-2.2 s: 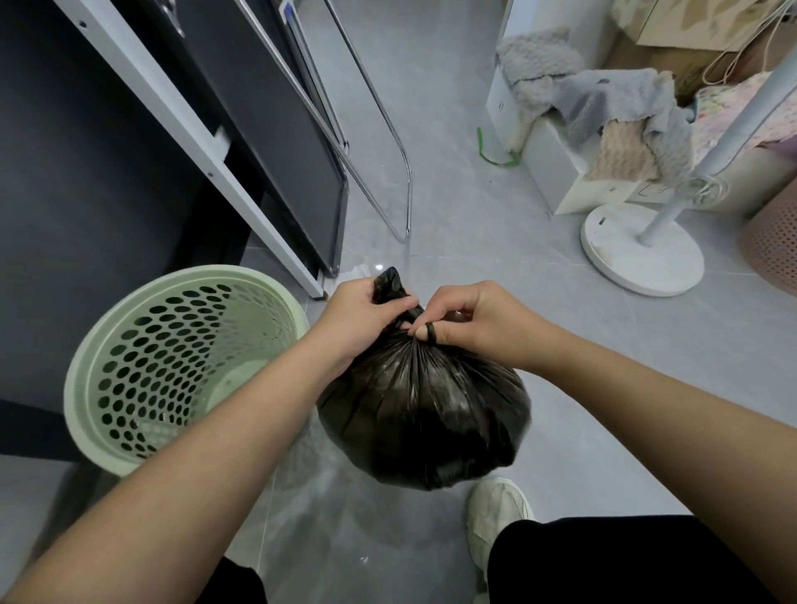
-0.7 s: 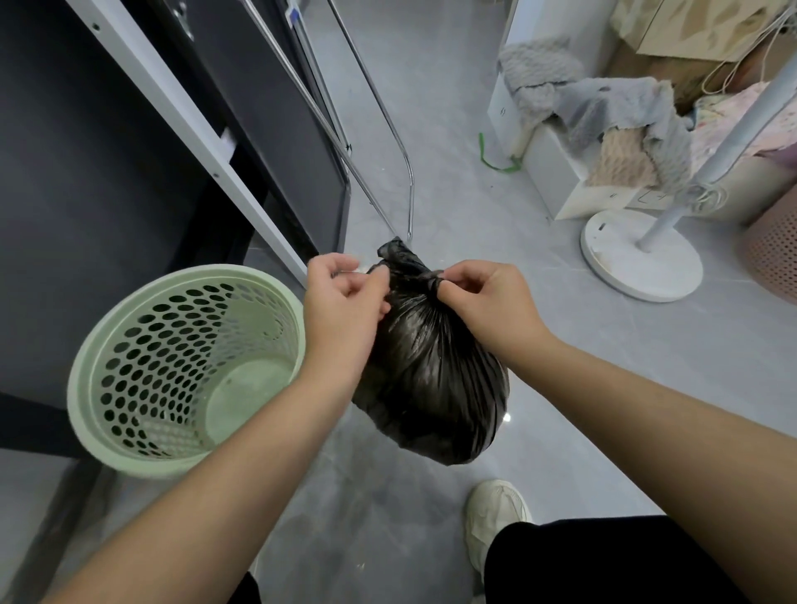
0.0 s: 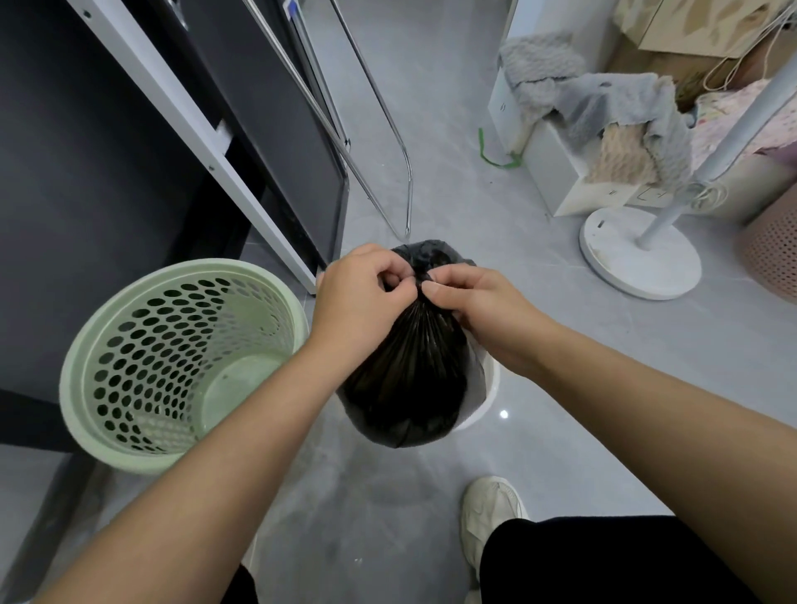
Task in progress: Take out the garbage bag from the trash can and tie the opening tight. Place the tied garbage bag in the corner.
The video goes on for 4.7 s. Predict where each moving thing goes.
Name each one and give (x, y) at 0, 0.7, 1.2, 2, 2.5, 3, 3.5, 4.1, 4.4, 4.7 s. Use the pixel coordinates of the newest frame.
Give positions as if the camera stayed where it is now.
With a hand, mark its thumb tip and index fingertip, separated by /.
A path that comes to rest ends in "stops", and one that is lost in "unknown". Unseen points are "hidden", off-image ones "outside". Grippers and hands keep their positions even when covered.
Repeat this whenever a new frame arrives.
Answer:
black garbage bag: (408, 355) (471, 360) (489, 351) (470, 324) (446, 341) (372, 358) (371, 376) (356, 408) (356, 391) (385, 380)
white plastic trash can rim ring: (471, 392) (471, 392) (436, 360) (401, 284) (245, 321) (188, 361) (193, 364) (194, 363) (188, 346) (188, 346)
left hand: (416, 279)/(419, 283) (404, 316)/(407, 321) (387, 384)/(362, 379) (343, 267)/(332, 260) (137, 311)/(133, 311) (64, 392)/(48, 403) (92, 377)/(43, 377) (63, 390)/(37, 396) (213, 344)/(201, 323) (396, 332)/(392, 335)
right hand: (420, 289)/(423, 295) (484, 307)/(478, 311) (497, 313)/(491, 317) (517, 279)/(519, 289) (464, 268)/(462, 284) (387, 286)/(385, 303) (370, 302)/(376, 320) (297, 336)/(327, 345) (355, 334)/(361, 347) (388, 322)/(385, 336)

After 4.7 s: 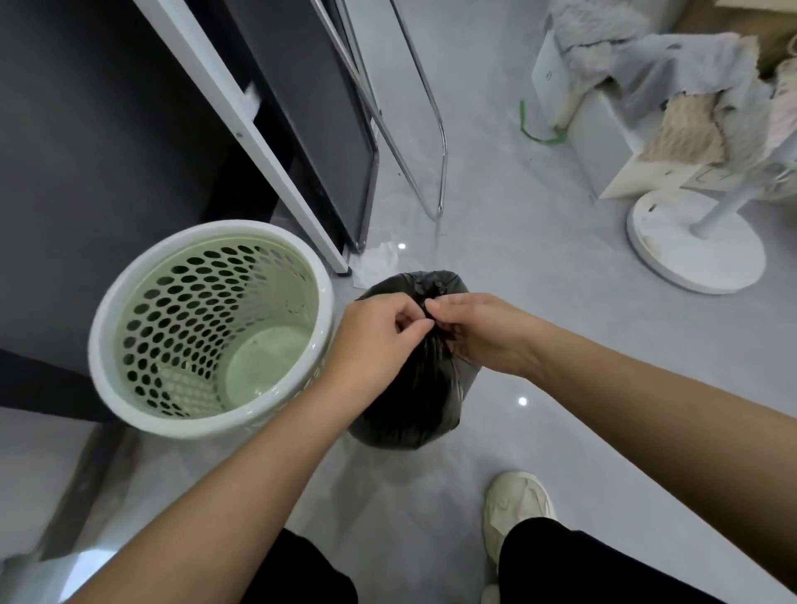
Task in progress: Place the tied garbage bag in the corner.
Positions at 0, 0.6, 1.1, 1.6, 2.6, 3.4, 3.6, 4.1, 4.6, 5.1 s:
black garbage bag: (417, 371) (455, 345) (580, 196) hidden hidden hidden hidden hidden hidden hidden
left hand: (431, 319)/(427, 322) (442, 314)/(447, 318) (527, 225)/(532, 229) unknown
right hand: (422, 308)/(418, 323) (449, 308)/(457, 314) (534, 228)/(545, 235) unknown

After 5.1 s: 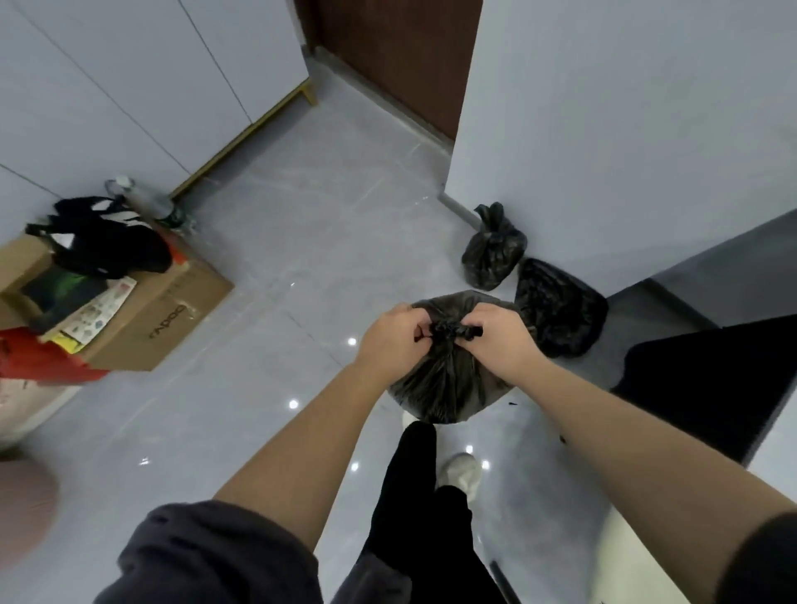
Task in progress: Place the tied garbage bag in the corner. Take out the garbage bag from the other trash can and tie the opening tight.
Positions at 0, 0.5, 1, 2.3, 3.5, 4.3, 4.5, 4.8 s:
black garbage bag: (448, 361) (511, 310) (538, 294) (540, 286) (543, 297) stops
left hand: (425, 339)/(428, 333) (491, 306)/(491, 283) (522, 309)/(509, 291) (527, 296)/(521, 279) (429, 476)/(441, 487) outside outside outside
right hand: (457, 339)/(460, 337) (521, 298)/(522, 298) (550, 286)/(550, 287) (549, 307)/(573, 305) (478, 482)/(474, 485) outside outside outside

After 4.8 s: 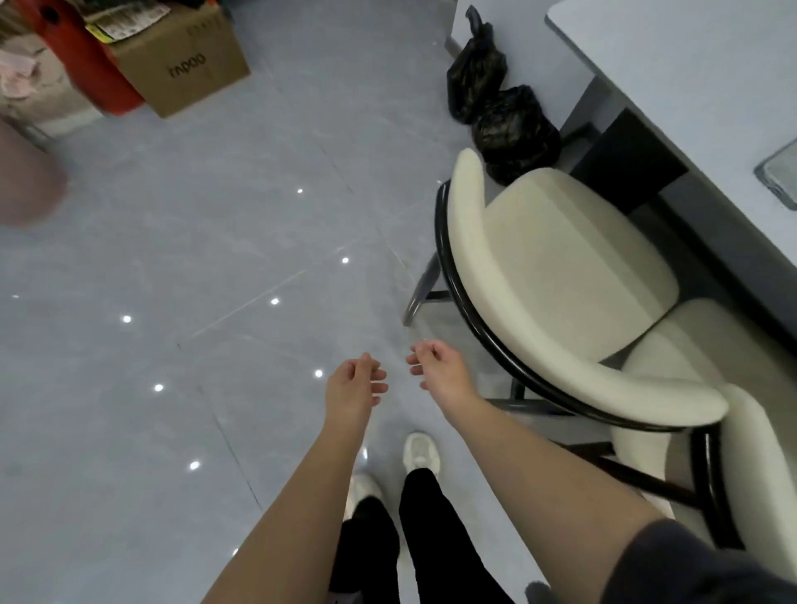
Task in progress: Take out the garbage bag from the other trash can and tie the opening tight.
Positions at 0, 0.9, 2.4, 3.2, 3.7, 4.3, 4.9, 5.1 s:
black garbage bag with white paper waste: hidden outside outside outside (743, 576) (740, 579) (747, 577) (741, 568)
left hand: (364, 356)/(379, 367) outside (649, 589)/(650, 592) (725, 575)/(722, 578) (683, 553)/(673, 551) (683, 567)/(680, 559) (703, 546)/(698, 555) (703, 537)/(691, 535)
right hand: (420, 347)/(410, 351) (554, 588)/(541, 585) (660, 589)/(656, 593) (698, 594)/(692, 597) outside outside outside outside

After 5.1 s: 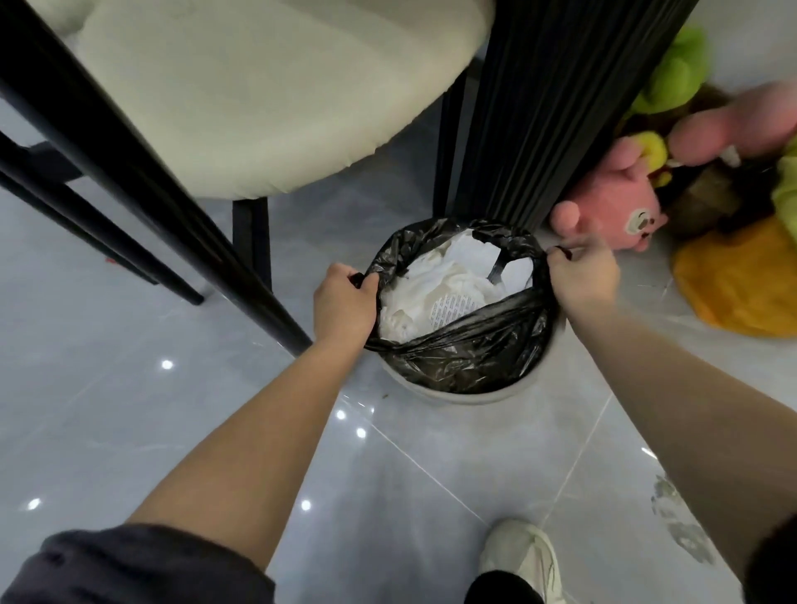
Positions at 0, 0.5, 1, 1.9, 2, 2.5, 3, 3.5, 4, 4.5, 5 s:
black garbage bag with white paper waste: (461, 305) (467, 305) (463, 309) (483, 285) (492, 287) (487, 311) (473, 316) (446, 327) (489, 318) (540, 291) (574, 254)
left hand: (371, 268)/(358, 277) (355, 262)/(345, 268) (342, 280)/(340, 299) (321, 268)/(337, 267) (338, 268)/(350, 277) (352, 326)/(357, 324) (416, 284)/(424, 276) (374, 292)/(383, 285) (398, 340)/(405, 338) (435, 322)/(435, 325) (445, 313)/(445, 316)
right hand: (560, 247)/(565, 243) (559, 245)/(560, 224) (538, 250)/(559, 267) (622, 209)/(616, 196) (613, 219)/(592, 211) (560, 343)/(579, 306) (448, 293)/(435, 228) (431, 293)/(427, 303) (471, 262)/(472, 278) (544, 207)/(546, 234) (622, 105)/(606, 149)

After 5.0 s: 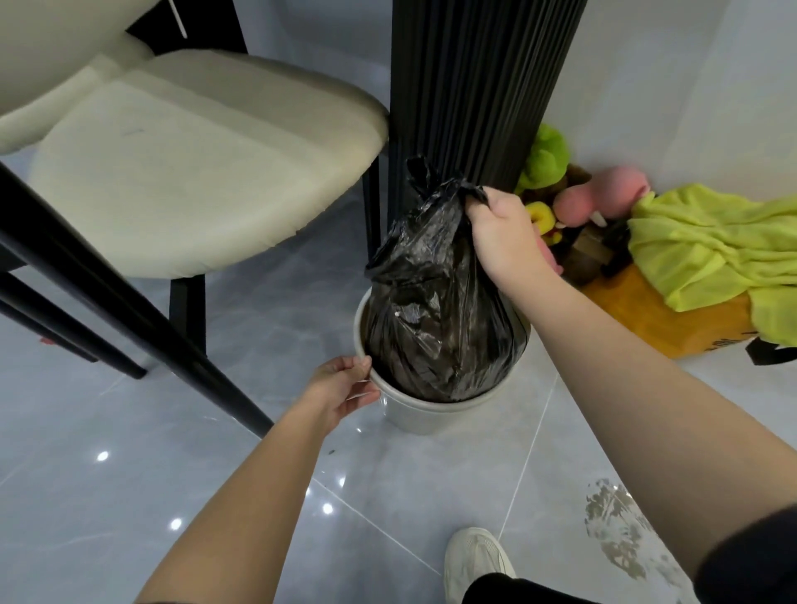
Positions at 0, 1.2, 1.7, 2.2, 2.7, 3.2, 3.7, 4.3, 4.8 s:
black garbage bag with white paper waste: (442, 305) (277, 370) (276, 511) (237, 537) (260, 530) (251, 549) (278, 561) (253, 555) (252, 517)
left hand: (371, 362)/(370, 365) (247, 433)/(254, 388) (208, 471)/(231, 463) (270, 490)/(248, 448) (240, 465)/(246, 442) (270, 466)/(272, 491) (256, 507)/(260, 519) (254, 504)/(238, 543) (206, 442)/(201, 477)
right hand: (463, 199)/(462, 227) (285, 230)/(296, 275) (288, 427)/(305, 448) (273, 419)/(254, 436) (245, 444)/(236, 446) (286, 408)/(249, 435) (325, 393)/(317, 401) (294, 396)/(305, 405) (278, 347)/(282, 391)

